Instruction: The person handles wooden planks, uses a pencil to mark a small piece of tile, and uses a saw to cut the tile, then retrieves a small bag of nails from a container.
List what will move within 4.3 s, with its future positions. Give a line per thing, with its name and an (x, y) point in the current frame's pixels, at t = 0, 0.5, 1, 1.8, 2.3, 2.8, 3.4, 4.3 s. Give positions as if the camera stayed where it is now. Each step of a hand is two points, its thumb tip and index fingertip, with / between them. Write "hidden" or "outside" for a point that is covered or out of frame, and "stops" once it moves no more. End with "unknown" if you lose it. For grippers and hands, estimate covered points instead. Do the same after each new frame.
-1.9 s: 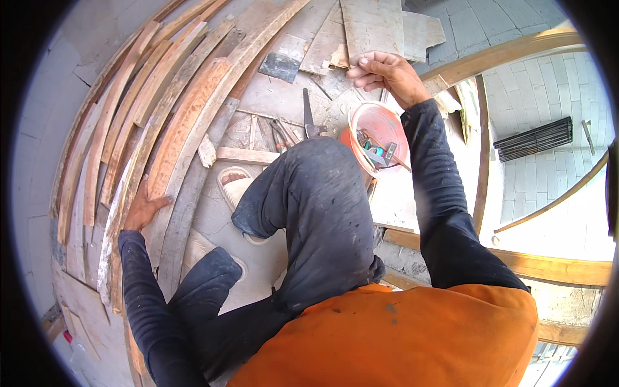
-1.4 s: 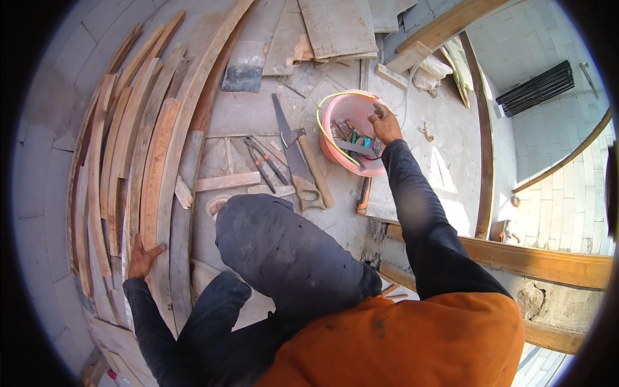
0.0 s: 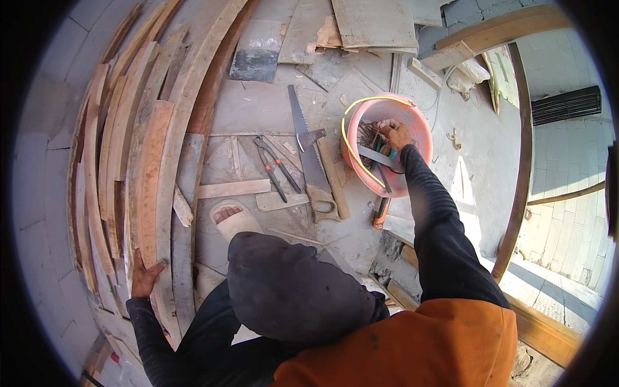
grey and black tile piece: (257, 51) (257, 51) (257, 51) (257, 51) (257, 51) (250, 56) (255, 131) (193, 278)
short orange wooden plank: (150, 176) (148, 178) (148, 180) (152, 180) (155, 180) (147, 183) (125, 243) (125, 243)
left hand: (163, 263)/(152, 245) (162, 267)/(149, 249) (163, 267)/(149, 249) (170, 258)/(143, 235) (169, 260)/(145, 243) (156, 262)/(149, 251) (137, 233)/(114, 224) (154, 274)/(133, 251)
right hand: (381, 126)/(380, 128) (361, 136)/(366, 134) (387, 120)/(384, 122) (413, 132)/(403, 129) (289, 92)/(290, 90) (267, 74)/(275, 77) (318, 156)/(312, 149) (239, 234)/(246, 191)

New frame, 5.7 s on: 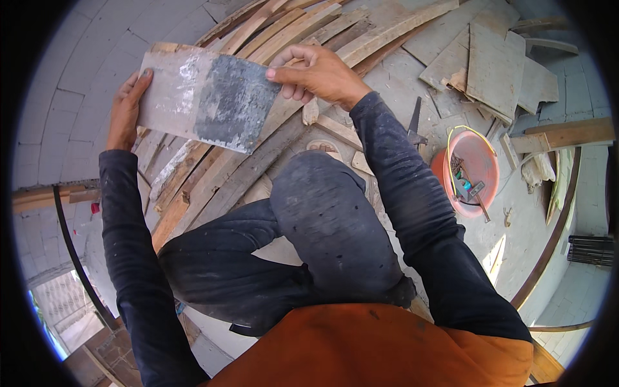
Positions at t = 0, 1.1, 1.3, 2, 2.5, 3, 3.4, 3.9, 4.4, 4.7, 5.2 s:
grey and black tile piece: (207, 98) (266, 85) (271, 90) (270, 89) (270, 89) (274, 90) (265, 92) (265, 93) (276, 88) (279, 84) (271, 88)
left hand: (145, 75)/(153, 75) (269, 109)/(273, 116) (271, 110)/(273, 117) (274, 108)/(271, 115) (271, 109)/(273, 114) (264, 110)/(266, 113) (254, 111)/(254, 116) (256, 114)/(258, 118) (266, 114)/(267, 120) (270, 111)/(270, 117) (275, 110)/(272, 117)
right hand: (264, 74)/(273, 74) (307, 82)/(312, 83) (307, 83)/(313, 84) (308, 84)/(318, 73) (305, 86)/(316, 79) (400, 135)/(398, 138) (373, 232)/(379, 231) (459, 180)/(461, 185) (457, 177)/(467, 179) (478, 166)/(487, 166) (373, 60)/(371, 53)

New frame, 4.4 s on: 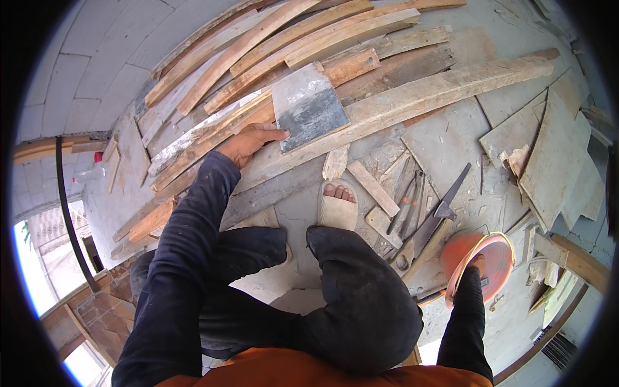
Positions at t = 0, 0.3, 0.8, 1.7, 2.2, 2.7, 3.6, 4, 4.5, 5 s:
grey and black tile piece: (309, 106) (317, 102) (312, 103) (302, 97) (302, 103) (317, 103) (309, 92) (321, 112) (326, 121) (312, 122)
green carpenter pencil: hidden hidden (454, 125) (293, 119) (305, 112) (354, 80) (359, 55) (338, 50) (329, 73) (320, 74)
left hand: (286, 134)/(287, 137) (293, 131)/(293, 135) (300, 132)/(295, 133) (310, 139)/(305, 137) (302, 139)/(303, 134) (303, 138)/(299, 137) (292, 127)/(296, 126) (258, 123)/(274, 120) (277, 143)/(277, 142) (275, 143)/(274, 144)
right hand: (468, 254)/(476, 258) (493, 253)/(501, 255) (457, 142)/(457, 124) (304, 110)/(296, 110) (313, 107)/(309, 103) (345, 103)/(369, 91) (351, 77)/(355, 73) (344, 71)/(343, 66) (339, 86)/(336, 82) (325, 74)/(329, 65)

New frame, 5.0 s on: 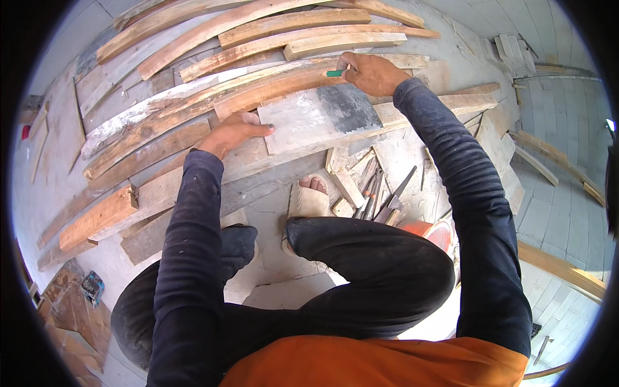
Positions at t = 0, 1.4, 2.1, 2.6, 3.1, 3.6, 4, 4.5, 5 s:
grey and black tile piece: (319, 117) (306, 124) (307, 129) (327, 118) (285, 58) (157, 97) (163, 143) (221, 133) (222, 133)
green carpenter pencil: (336, 74) (301, 110) (286, 115) (417, 98) (436, 259) hidden hidden hidden hidden
hand saw with wooden handle: (395, 198) (395, 198) (395, 198) (395, 198) (395, 198) (386, 220) (426, 250) (525, 328) (402, 382)
left hand: (279, 131)/(265, 131) (282, 142)/(268, 139) (283, 140)/(271, 137) (277, 138)/(269, 136) (221, 57)/(223, 50) (63, 62)/(76, 61) (105, 102)/(117, 99) (173, 92)/(175, 88) (172, 97)/(173, 92)
right hand: (344, 76)/(345, 68) (319, 106)/(316, 96) (302, 107)/(290, 107) (429, 103)/(424, 94) (438, 266)/(439, 260) (339, 248)/(353, 239) (370, 247)/(379, 246) (490, 345)/(493, 335) outside/(469, 356)

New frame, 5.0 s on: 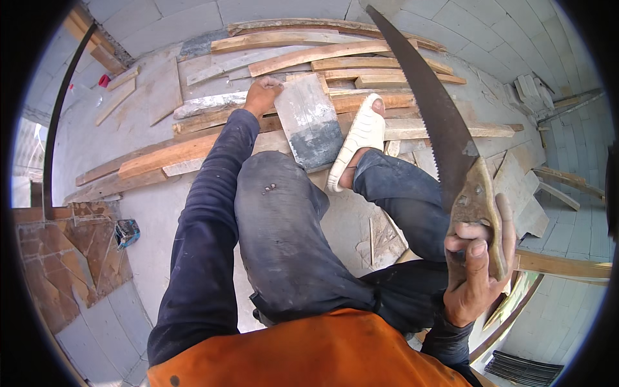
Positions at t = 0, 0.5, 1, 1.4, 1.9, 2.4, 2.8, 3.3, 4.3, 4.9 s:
grey and black tile piece: (309, 122) (308, 122) (307, 111) (309, 109) (308, 112) (304, 112) (300, 116) (305, 114) (306, 115) (310, 117)
hand saw with wooden handle: (448, 145) (363, 134) (348, 133) (339, 124) (326, 122) (316, 105) (306, 87) (332, 138) (341, 145) (321, 98)
left hand: (281, 87)/(280, 86) (281, 87)/(281, 88) (283, 75)/(283, 75) (296, 68)/(284, 70) (292, 72)/(276, 78) (290, 72)/(278, 78) (285, 76)/(280, 81) (290, 83)/(273, 79) (291, 85)/(276, 81) (299, 90)/(287, 82)
right hand: (487, 234)/(500, 200) (385, 196)/(406, 161) (366, 198)/(383, 162) (355, 186)/(369, 156) (341, 178)/(350, 154) (331, 153)/(341, 130) (321, 123)/(329, 103) (350, 193)/(357, 162) (363, 193)/(367, 164) (348, 142)/(351, 120)

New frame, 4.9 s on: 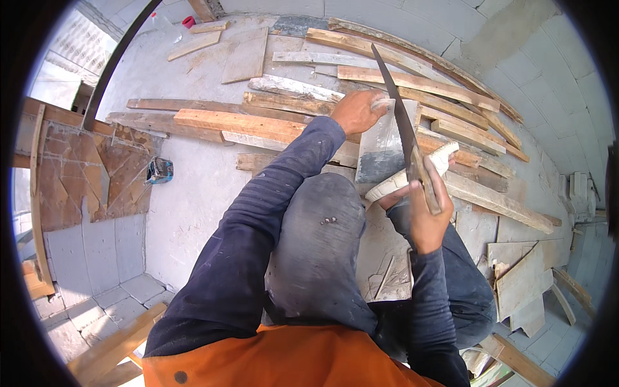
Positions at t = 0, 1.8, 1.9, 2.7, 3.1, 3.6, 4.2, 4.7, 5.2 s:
hand saw with wooden handle: (406, 131) (415, 204) (413, 203) (404, 152) (402, 137) (404, 154) (409, 192) (409, 187) (410, 201)
left hand: (388, 112)/(377, 98) (378, 101)/(369, 90) (379, 102)/(370, 91) (377, 103)/(369, 92) (386, 104)/(374, 95) (406, 109)/(388, 100) (401, 102)/(383, 92) (402, 104)/(383, 93) (397, 107)/(379, 94)
right hand: (417, 186)/(426, 165) (415, 269)/(427, 246) (415, 255)/(426, 231) (406, 197)/(417, 177) (403, 171)/(413, 152) (401, 198)/(414, 178) (409, 239)/(422, 218) (406, 226)/(418, 204) (410, 256)/(422, 232)

